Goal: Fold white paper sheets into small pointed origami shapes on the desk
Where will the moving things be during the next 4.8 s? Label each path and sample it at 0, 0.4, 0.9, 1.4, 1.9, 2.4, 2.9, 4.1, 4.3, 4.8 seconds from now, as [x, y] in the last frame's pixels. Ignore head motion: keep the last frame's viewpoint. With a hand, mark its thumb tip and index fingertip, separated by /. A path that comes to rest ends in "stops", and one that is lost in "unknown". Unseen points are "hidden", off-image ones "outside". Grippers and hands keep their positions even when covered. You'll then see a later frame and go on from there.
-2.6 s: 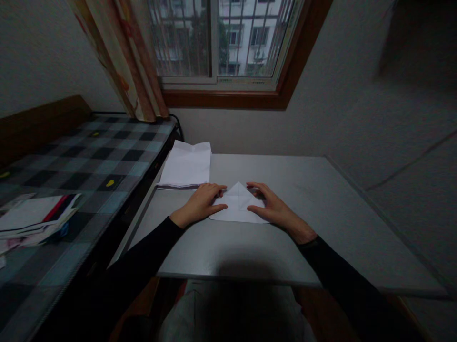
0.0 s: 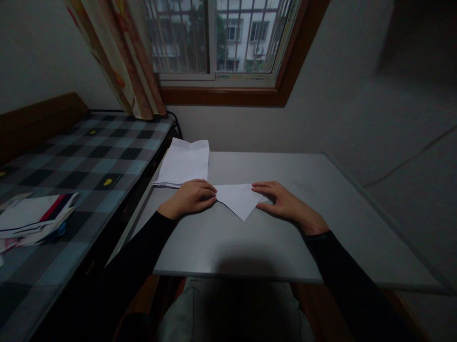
left hand: [215, 200]/[217, 199] [214, 192]/[214, 194] [214, 194]/[215, 195] [217, 195]/[220, 185] [217, 196]/[222, 184] [217, 196]/[223, 188] [217, 202]/[221, 201] [232, 215]/[239, 194] [233, 215]/[239, 195] [226, 204]/[230, 195]
right hand: [257, 205]/[251, 190] [259, 204]/[253, 194] [260, 197]/[259, 198] [257, 197]/[250, 184] [257, 197]/[249, 185] [257, 196]/[252, 187] [258, 203]/[252, 203] [247, 204]/[245, 183] [248, 204]/[245, 184] [247, 195]/[239, 181]

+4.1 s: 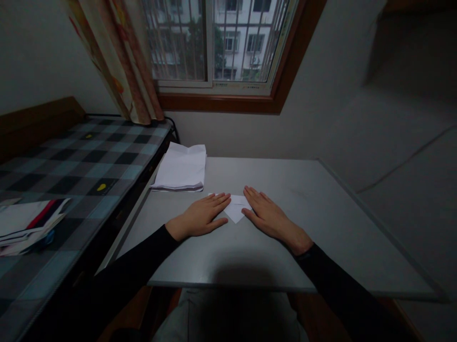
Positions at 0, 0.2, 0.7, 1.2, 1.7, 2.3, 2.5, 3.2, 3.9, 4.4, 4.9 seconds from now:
white paper origami boat: [236, 207] [236, 207] [233, 202] [228, 206] [228, 206] [229, 210] [227, 207] [230, 197] [230, 191] [227, 197] [227, 201]
left hand: [227, 223]/[234, 201] [228, 223]/[234, 201] [221, 210]/[226, 202] [220, 206]/[216, 204] [221, 206]/[222, 198] [219, 204]/[224, 203] [219, 204]/[225, 203] [218, 205]/[225, 201] [215, 198]/[211, 200] [214, 191]/[215, 189] [218, 204]/[224, 201]
right hand: [243, 211]/[241, 189] [243, 211]/[240, 190] [243, 202]/[235, 187] [241, 204]/[234, 201] [240, 210]/[237, 200] [245, 200]/[233, 199] [238, 211]/[230, 203] [240, 205]/[233, 204] [245, 199]/[246, 199] [240, 197]/[240, 195] [241, 203]/[228, 194]

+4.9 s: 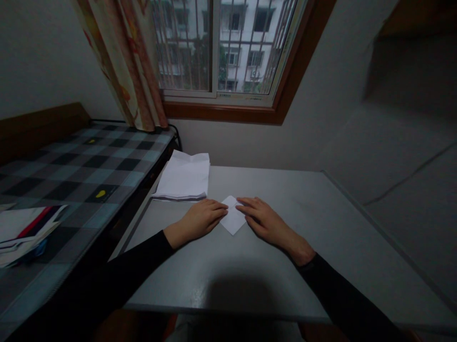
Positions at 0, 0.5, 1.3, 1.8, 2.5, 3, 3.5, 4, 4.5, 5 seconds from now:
white paper origami boat: [233, 215] [234, 217] [233, 214] [234, 209] [229, 206] [232, 206] [230, 208] [231, 207] [232, 202] [232, 211]
left hand: [223, 218]/[230, 215] [223, 219]/[229, 216] [224, 216]/[226, 206] [222, 207]/[226, 201] [222, 219]/[230, 204] [225, 234]/[234, 208] [221, 213]/[223, 211] [220, 213]/[223, 199] [216, 205]/[219, 204] [217, 218]/[224, 217]
right hand: [248, 217]/[234, 208] [245, 214]/[239, 213] [240, 210]/[236, 201] [240, 206]/[242, 204] [237, 211]/[232, 210] [239, 211]/[237, 193] [238, 212]/[232, 197] [240, 213]/[240, 187] [247, 203]/[244, 203] [244, 217]/[236, 215]

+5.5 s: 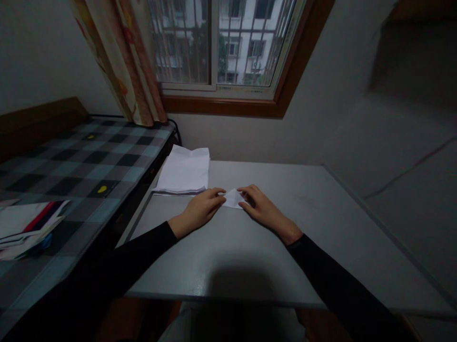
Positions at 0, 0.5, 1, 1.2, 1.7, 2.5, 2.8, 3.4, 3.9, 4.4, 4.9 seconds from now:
left hand: [222, 204]/[227, 202] [229, 222]/[233, 198] [227, 217]/[232, 200] [224, 209]/[230, 199] [223, 202]/[224, 203] [222, 197]/[222, 191] [220, 198]/[227, 194] [229, 207]/[227, 195] [227, 196]/[230, 191] [225, 194]/[227, 192] [220, 191]/[218, 190]
right hand: [240, 203]/[236, 191] [233, 214]/[229, 193] [236, 207]/[237, 189] [236, 208]/[233, 192] [233, 205]/[229, 201] [244, 190]/[238, 190] [241, 194]/[240, 196] [232, 205]/[236, 190] [236, 195]/[232, 199] [237, 195]/[233, 198] [249, 186]/[248, 192]

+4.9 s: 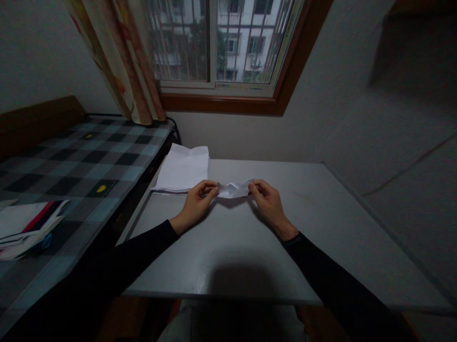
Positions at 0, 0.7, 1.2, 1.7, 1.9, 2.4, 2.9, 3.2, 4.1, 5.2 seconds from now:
white paper origami boat: [233, 190] [232, 195] [232, 197] [232, 197] [247, 187] [273, 182] [276, 176] [276, 173] [281, 173] [281, 173]
left hand: [219, 189]/[217, 188] [224, 194]/[214, 192] [225, 199]/[223, 196] [224, 199]/[224, 195] [220, 202]/[222, 194] [218, 210]/[226, 204] [220, 212]/[225, 207] [221, 212]/[226, 208] [205, 196]/[205, 179] [193, 192]/[187, 197]
right hand: [248, 184]/[248, 190] [241, 195]/[242, 193] [240, 199]/[240, 195] [244, 196]/[243, 194] [264, 186]/[261, 184] [283, 189]/[276, 175] [281, 179]/[279, 180] [280, 179]/[278, 176] [250, 203]/[244, 187] [251, 202]/[245, 187]

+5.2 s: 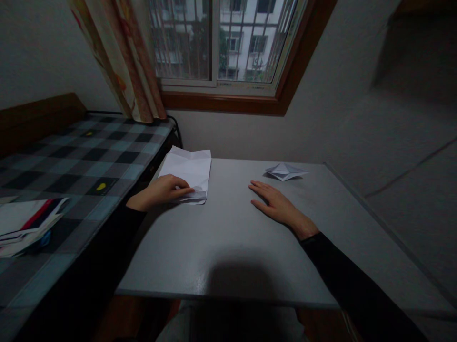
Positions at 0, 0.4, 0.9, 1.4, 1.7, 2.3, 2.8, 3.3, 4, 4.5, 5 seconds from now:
creased white paper sheet: [186, 172] [189, 168] [220, 190] [223, 192] [227, 192] [238, 177] [239, 177] [237, 174] [233, 186] [233, 190] [233, 191]
left hand: [194, 191]/[188, 196] [200, 183]/[200, 185] [235, 224]/[233, 219] [214, 220]/[224, 203] [195, 197]/[210, 189] [206, 189]/[206, 194] [210, 194]/[209, 196] [210, 185]/[207, 190] [214, 199]/[214, 192] [212, 200]/[217, 197] [211, 193]/[210, 196]
right hand: [252, 202]/[247, 186] [253, 202]/[248, 186] [251, 203]/[244, 186] [252, 203]/[242, 199] [256, 199]/[247, 196] [261, 190]/[256, 191] [262, 188]/[259, 190] [264, 184]/[265, 185] [260, 188]/[261, 180] [262, 190]/[257, 185] [257, 210]/[245, 194]

